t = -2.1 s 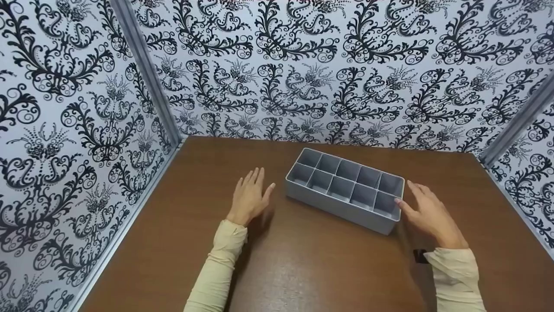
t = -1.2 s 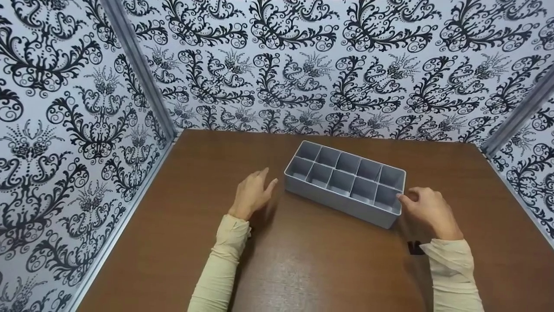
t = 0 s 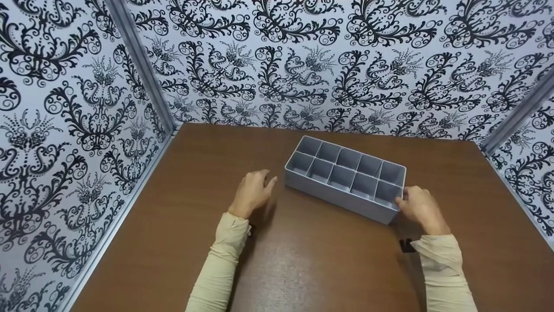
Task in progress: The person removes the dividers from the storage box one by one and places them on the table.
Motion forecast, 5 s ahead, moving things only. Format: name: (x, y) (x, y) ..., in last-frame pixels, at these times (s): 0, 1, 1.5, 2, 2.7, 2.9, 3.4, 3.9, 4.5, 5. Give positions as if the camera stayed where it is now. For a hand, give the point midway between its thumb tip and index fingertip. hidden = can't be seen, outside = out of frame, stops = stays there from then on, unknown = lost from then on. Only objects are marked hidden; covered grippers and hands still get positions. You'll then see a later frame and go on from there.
gray compartment storage box: (345, 179) (326, 189) (325, 190) stops
left hand: (274, 178) (270, 182) (271, 189) (270, 193) (266, 194) stops
right hand: (399, 202) (383, 200) (382, 201) (380, 199) (379, 200) (381, 197) (377, 189) (365, 193) (360, 197) (358, 204)

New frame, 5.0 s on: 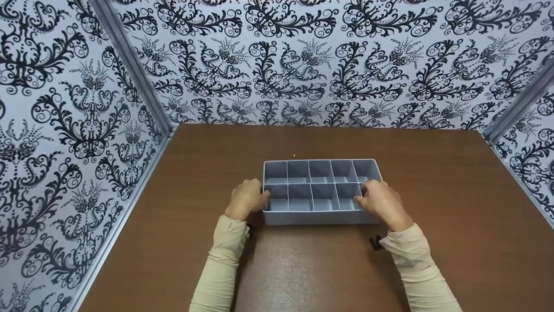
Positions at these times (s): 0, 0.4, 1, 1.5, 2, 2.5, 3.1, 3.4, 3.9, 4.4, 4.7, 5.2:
left hand: (266, 197) (266, 196) (269, 189) (286, 203) (283, 204) stops
right hand: (361, 201) (363, 200) (362, 199) (362, 198) (362, 198) (362, 196) (363, 192) stops

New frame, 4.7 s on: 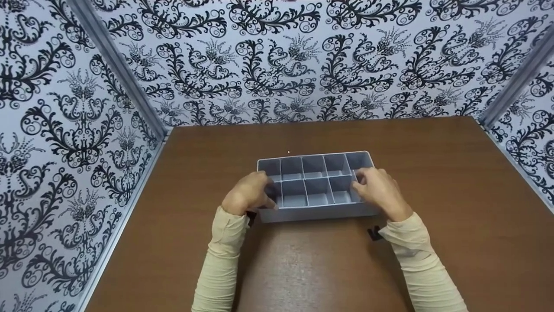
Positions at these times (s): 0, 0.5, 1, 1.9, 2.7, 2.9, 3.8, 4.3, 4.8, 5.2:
gray square plastic divider: (353, 187) (353, 187) (354, 184) (356, 178) (361, 174) (382, 165) (400, 168) (396, 171) (394, 172) (390, 176)
right hand: (357, 182) (357, 183) (357, 180) (360, 173) (371, 165) (396, 156) (412, 163) (408, 165) (417, 164) (414, 162)

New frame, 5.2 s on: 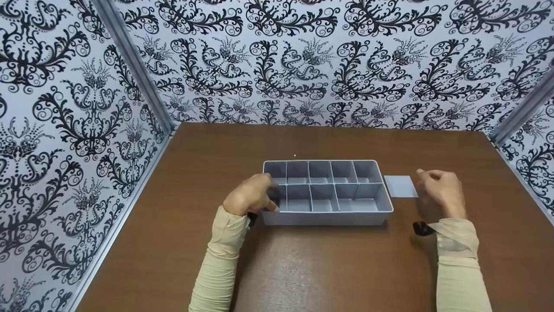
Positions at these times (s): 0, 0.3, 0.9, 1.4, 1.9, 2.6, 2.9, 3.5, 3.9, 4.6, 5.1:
right hand: (422, 175) (416, 173) (402, 170) (376, 170) (359, 174) (355, 180) (355, 182) (359, 181) (358, 180) (358, 178) (359, 173)

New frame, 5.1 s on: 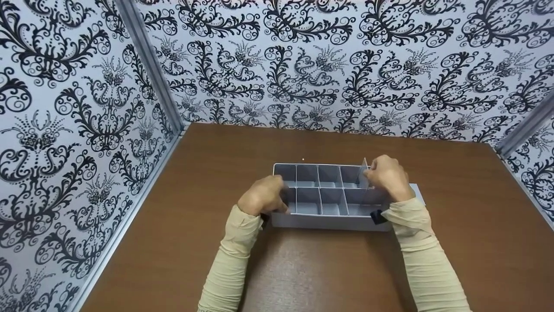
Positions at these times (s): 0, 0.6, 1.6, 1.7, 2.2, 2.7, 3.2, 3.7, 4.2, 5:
gray square plastic divider: (364, 173) (365, 172) (367, 170) (367, 170) (368, 168) (375, 165) (393, 165) (414, 170) (435, 179) (441, 190)
right hand: (369, 179) (369, 176) (373, 172) (373, 172) (378, 168) (388, 167) (406, 168) (429, 172) (448, 181) (455, 191)

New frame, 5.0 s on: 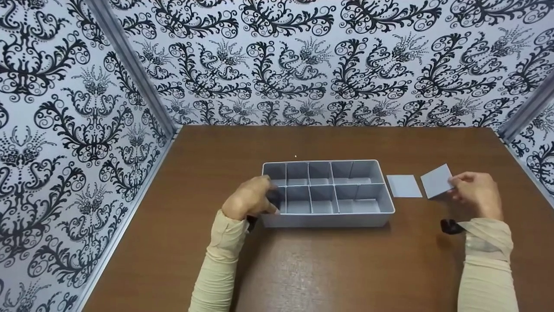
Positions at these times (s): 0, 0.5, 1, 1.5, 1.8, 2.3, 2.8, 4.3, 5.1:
right hand: (451, 182) (452, 183) (455, 186) (453, 187) (453, 187) (457, 185) (450, 181) (378, 178) (336, 196)

